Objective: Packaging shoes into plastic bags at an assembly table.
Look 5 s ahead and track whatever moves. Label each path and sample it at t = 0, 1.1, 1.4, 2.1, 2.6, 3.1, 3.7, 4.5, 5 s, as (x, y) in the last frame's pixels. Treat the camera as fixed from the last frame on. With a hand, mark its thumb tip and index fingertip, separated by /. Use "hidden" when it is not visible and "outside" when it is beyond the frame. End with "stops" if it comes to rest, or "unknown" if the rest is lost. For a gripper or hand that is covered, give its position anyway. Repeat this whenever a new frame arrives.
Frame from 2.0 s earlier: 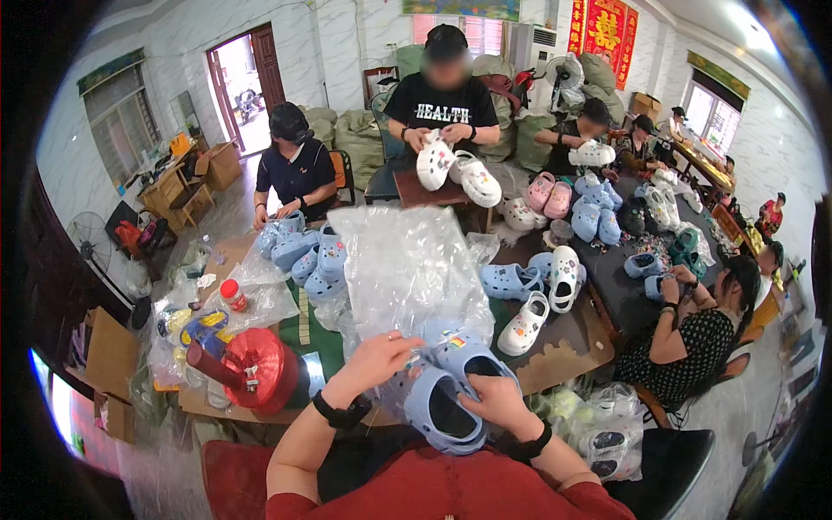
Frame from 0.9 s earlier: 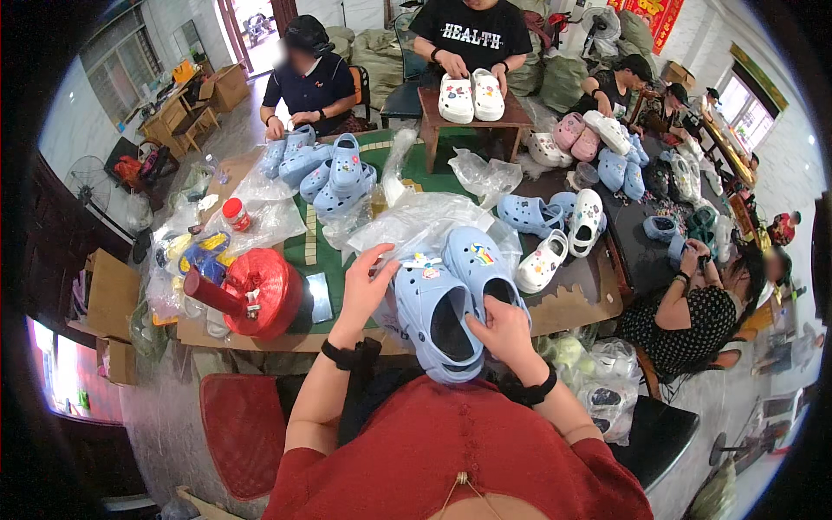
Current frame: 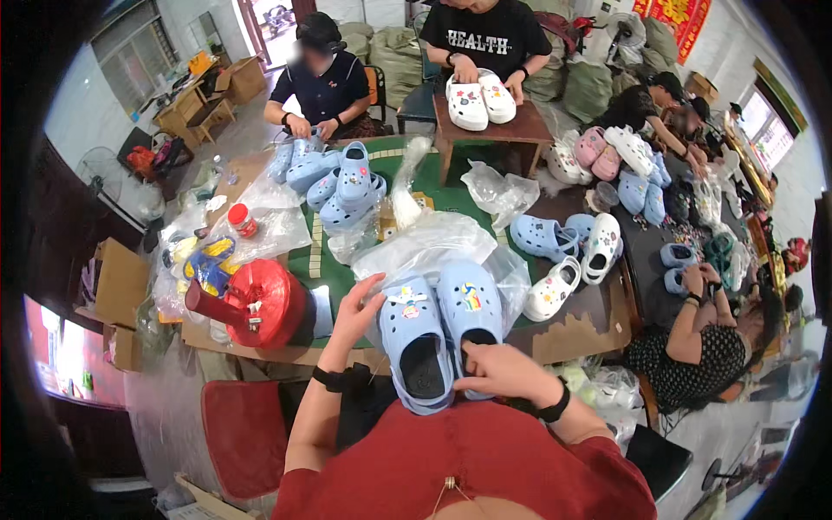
pair of light blue clogs with charms: (443, 330) (454, 329) (460, 329) (456, 331) (450, 330) (454, 330) (454, 330) (460, 332) (466, 334)
clear plastic bag: (439, 247) (428, 250) (429, 253) (433, 253) (441, 250) (437, 252) (435, 251) (448, 242) (427, 260)
left hand: (383, 297)/(382, 276) (382, 302)/(382, 287) (388, 306)/(387, 294) (383, 304)/(381, 283) (382, 297)/(384, 281) (386, 293)/(388, 281) (401, 289)/(401, 281) (402, 289)/(404, 285) (429, 298)/(421, 293)
right hand: (460, 377)/(469, 351) (494, 263)/(498, 250) (507, 262)/(507, 249) (510, 278)/(512, 265) (515, 289)/(516, 270) (509, 275)/(508, 272) (506, 263)/(506, 259) (515, 266)/(513, 259) (517, 269)/(524, 270)

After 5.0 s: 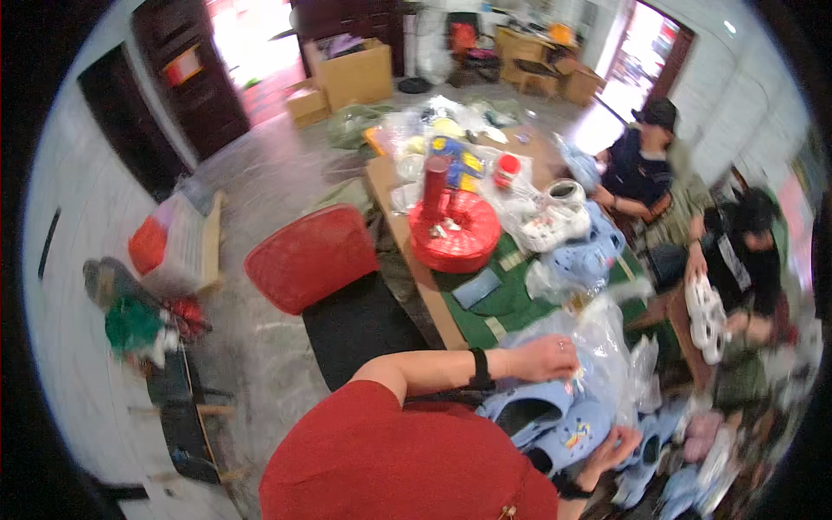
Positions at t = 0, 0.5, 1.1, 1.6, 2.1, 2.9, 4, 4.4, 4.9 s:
pair of light blue clogs with charms: (546, 422) (551, 419) (540, 410) (531, 398) (529, 399) (544, 409) (554, 407) (544, 404) (544, 404)
clear plastic bag: (591, 357) (593, 346) (600, 353) (602, 371) (606, 379) (605, 369) (607, 361) (597, 351) (597, 348)
left hand: (568, 378)/(568, 370) (563, 374)/(562, 366) (532, 374)/(552, 343) (529, 319)/(540, 311) (517, 331)/(531, 324) (534, 354)/(549, 340) (549, 368)/(569, 360) (564, 365)/(571, 353) (566, 358)/(573, 350)
right hand: (614, 428)/(615, 433) (619, 419)/(628, 419) (576, 442)/(606, 421) (565, 426)/(583, 420) (554, 428)/(568, 432) (564, 436)/(595, 424) (580, 437)/(601, 421) (596, 417)/(596, 403) (599, 413)/(602, 397)

